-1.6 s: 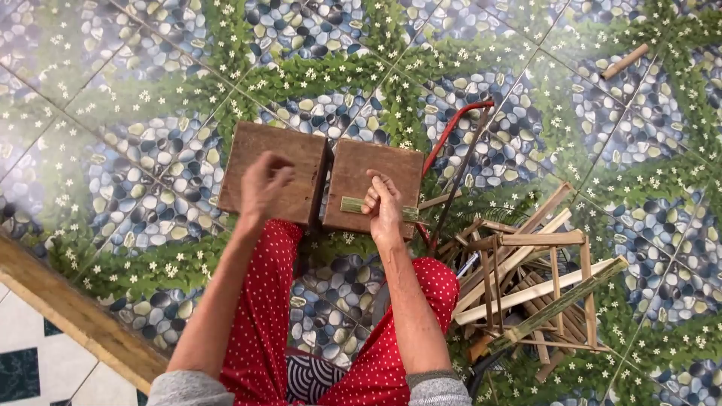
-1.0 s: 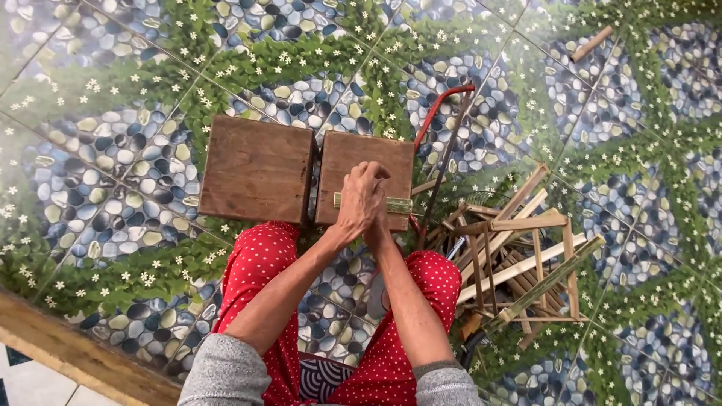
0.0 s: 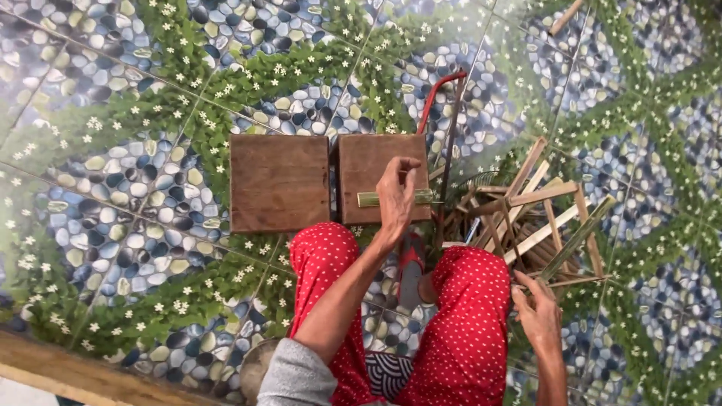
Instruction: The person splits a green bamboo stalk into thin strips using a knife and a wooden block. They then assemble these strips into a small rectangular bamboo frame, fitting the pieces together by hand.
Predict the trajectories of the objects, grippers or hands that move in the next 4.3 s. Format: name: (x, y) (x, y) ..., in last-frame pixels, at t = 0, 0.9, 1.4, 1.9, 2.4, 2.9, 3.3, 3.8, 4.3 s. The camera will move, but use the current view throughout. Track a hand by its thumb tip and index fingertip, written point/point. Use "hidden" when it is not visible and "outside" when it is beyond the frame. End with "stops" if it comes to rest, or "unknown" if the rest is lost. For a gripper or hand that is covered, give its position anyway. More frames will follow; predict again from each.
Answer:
left hand: (411, 170)/(417, 167) (422, 174)/(427, 171) (404, 169)/(411, 162) (397, 164)/(402, 156) (384, 165)/(390, 158) (384, 163)/(391, 159) (392, 168)/(397, 163) (397, 166)/(401, 162) (412, 173)/(416, 170)
right hand: (515, 288)/(515, 272) (491, 252)/(492, 251) (498, 255)/(500, 251) (639, 179)/(612, 164) (439, 201)/(447, 205) (434, 193)/(440, 194) (425, 194)/(437, 195) (426, 203)/(431, 187) (425, 209)/(431, 201)

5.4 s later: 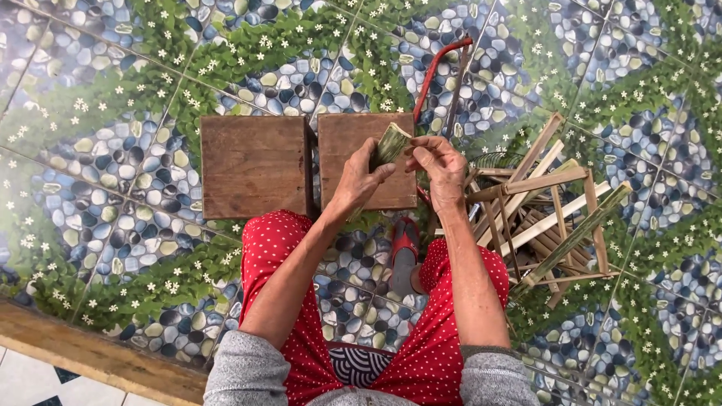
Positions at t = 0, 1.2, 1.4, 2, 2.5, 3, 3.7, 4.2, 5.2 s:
short green bamboo piece: (380, 161) (364, 147) (367, 142) (363, 159) (360, 152) (356, 139) (376, 134) (388, 129) (387, 147)
left hand: (394, 165)/(383, 155) (372, 132)/(368, 130) (384, 139)/(376, 127) (392, 148)/(386, 145) (379, 132)/(382, 134) (328, 107)/(330, 100) (341, 111)/(344, 104) (386, 133)/(376, 127) (391, 145)/(388, 135)
right hand: (415, 148)/(415, 141) (483, 134)/(479, 133) (505, 131)/(504, 131) (407, 152)/(372, 132) (387, 145)/(376, 139) (354, 177)/(351, 180) (355, 174)/(350, 160) (369, 167)/(359, 156) (373, 157)/(359, 144)

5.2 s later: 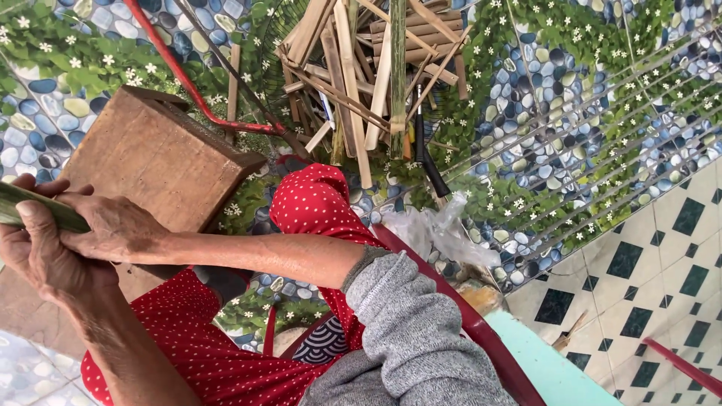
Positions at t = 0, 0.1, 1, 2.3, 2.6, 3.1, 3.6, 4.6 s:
short green bamboo piece: (34, 209) (37, 208) (39, 207) (35, 209) (37, 209) (46, 212) (48, 211) (61, 219)
left hand: (31, 204)/(35, 182) (29, 204)/(31, 179) (37, 197)/(43, 185) (32, 200)/(40, 186) (32, 199)/(37, 188) (35, 201)/(37, 187) (33, 202)/(39, 186) (45, 209)/(55, 197)
right hand: (48, 229)/(48, 211) (47, 226)/(48, 218) (55, 225)/(69, 233) (52, 225)/(66, 228) (50, 224)/(60, 225) (45, 220)/(52, 226) (49, 219)/(57, 227) (56, 236)/(70, 237)

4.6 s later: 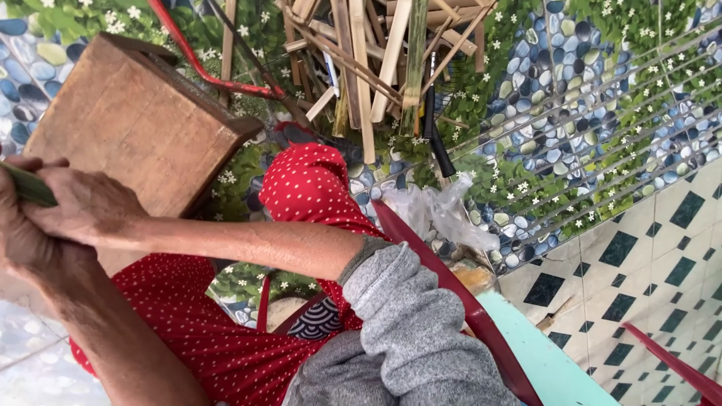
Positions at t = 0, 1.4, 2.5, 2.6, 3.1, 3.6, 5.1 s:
short green bamboo piece: (23, 183) outside outside outside outside outside (59, 209)
wooden-handled cleaver knife: (415, 120) (400, 122) (58, 181) (86, 192) (45, 222) (61, 167) (27, 169)
left hand: (2, 171)/(15, 157) outside/(0, 147) outside outside outside outside/(1, 175) (65, 179)/(42, 179)
right hand: (15, 202)/(35, 203) (396, 135)/(398, 141) (200, 274)/(191, 248) (211, 270)/(206, 238) (53, 234)/outside (46, 166)/(13, 96) (6, 178)/outside

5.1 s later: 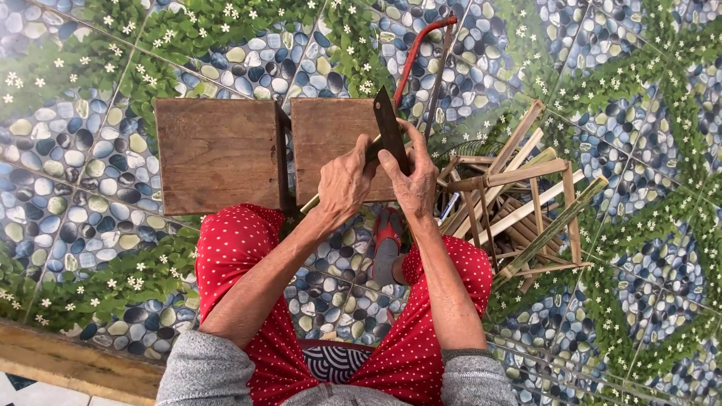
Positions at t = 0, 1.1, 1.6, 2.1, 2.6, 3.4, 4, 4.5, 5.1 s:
short green bamboo piece: (352, 169) (361, 144) (370, 149) (372, 153) (374, 158) (362, 157) (372, 155) stops
wooden-handled cleaver knife: (398, 156) (420, 164) (405, 170) (404, 162) (402, 155) (401, 160) (404, 159) (421, 166) (405, 191)
left hand: (375, 163)/(369, 154) (390, 146)/(378, 135) (390, 149)/(376, 152) (387, 155)/(373, 156) (389, 162)/(378, 154) (379, 147)/(368, 159) (390, 161)/(378, 169) (390, 152)/(377, 167) (387, 142)/(378, 160)
right hand: (385, 150)/(401, 122) (434, 132)/(417, 116) (400, 148)/(407, 121) (393, 146)/(403, 116) (389, 145)/(405, 124) (385, 157)/(405, 118) (391, 151)/(403, 131) (421, 143)/(414, 122) (396, 151)/(391, 128)

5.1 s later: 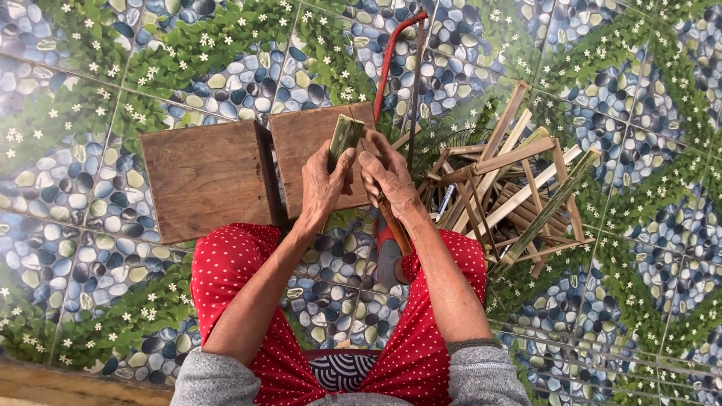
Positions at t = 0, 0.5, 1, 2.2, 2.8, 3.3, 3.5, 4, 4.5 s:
short green bamboo piece: (338, 158) (335, 154) (333, 158) (321, 177) (314, 177) (318, 181) (326, 181) (344, 180) (346, 158)
wooden-handled cleaver knife: (381, 192) (377, 189) (374, 172) (363, 163) (361, 163) (361, 164) (364, 162) (396, 166) (388, 167)
left hand: (355, 146)/(350, 165) (344, 139)/(344, 155) (344, 138)/(345, 146) (345, 150)/(342, 159) (345, 144)/(339, 161) (342, 150)/(339, 155) (344, 156)/(344, 153) (367, 163)/(358, 172) (363, 146)/(356, 168)
right hand: (364, 154)/(360, 132) (363, 153)/(357, 130) (365, 151)/(362, 128) (344, 167)/(355, 143) (341, 168)/(346, 133) (342, 167)/(350, 137) (343, 167)/(355, 137) (386, 138)/(387, 126) (378, 138)/(376, 128)

